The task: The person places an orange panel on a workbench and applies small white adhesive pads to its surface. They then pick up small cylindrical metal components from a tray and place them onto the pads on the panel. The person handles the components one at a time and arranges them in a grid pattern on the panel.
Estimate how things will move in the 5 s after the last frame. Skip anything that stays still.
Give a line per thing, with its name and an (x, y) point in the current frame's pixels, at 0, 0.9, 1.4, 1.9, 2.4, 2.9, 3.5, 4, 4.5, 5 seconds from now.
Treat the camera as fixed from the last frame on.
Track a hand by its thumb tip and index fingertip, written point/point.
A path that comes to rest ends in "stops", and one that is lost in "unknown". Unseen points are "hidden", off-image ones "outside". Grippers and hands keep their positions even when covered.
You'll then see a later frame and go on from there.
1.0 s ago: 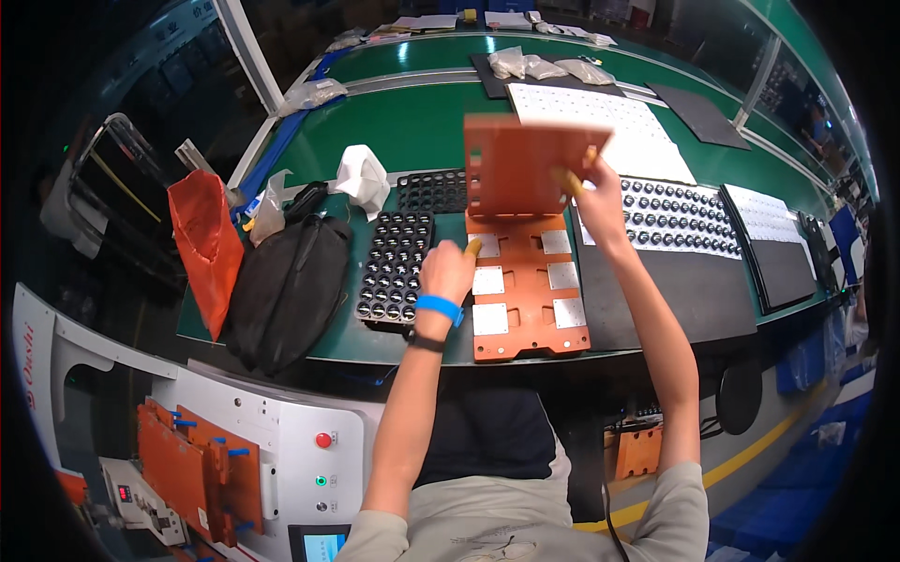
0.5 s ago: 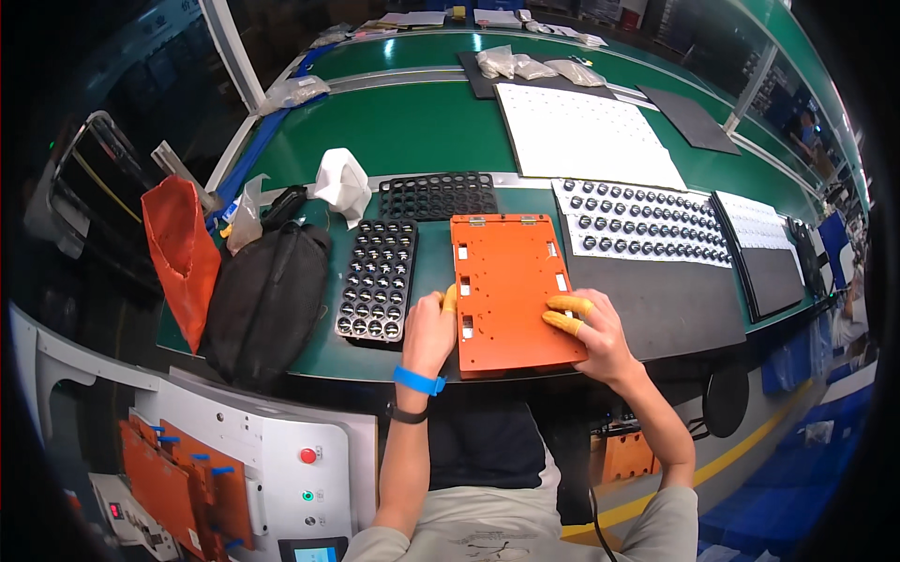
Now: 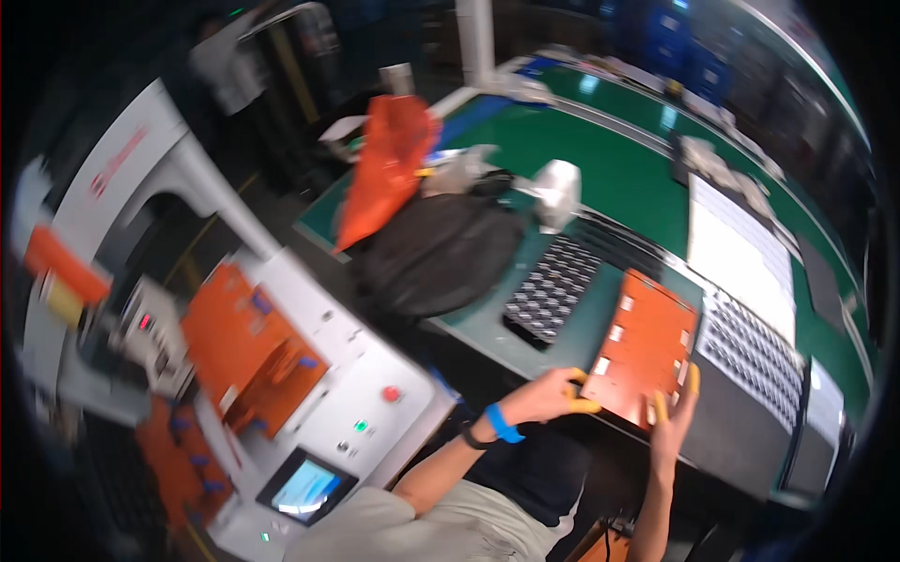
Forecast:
orange hinged panel fixture: (644, 347) (670, 331) (493, 341) (541, 330) (596, 353) (627, 373) (621, 371) stops
left hand: (596, 407)/(588, 391) (574, 479)/(579, 401) (435, 431)/(439, 402) (481, 421)/(486, 390) (523, 427)/(543, 398) (563, 428)/(580, 411) (557, 432)/(573, 403) (564, 426)/(580, 400) (568, 429)/(582, 391) (568, 422)/(579, 395)
right hand: (657, 395)/(689, 364) (731, 402)/(711, 366) (570, 386)/(561, 364) (591, 389)/(589, 349) (629, 415)/(631, 377) (650, 430)/(651, 400) (646, 425)/(668, 398) (599, 437)/(609, 393) (605, 443)/(611, 400) (594, 456)/(620, 410)

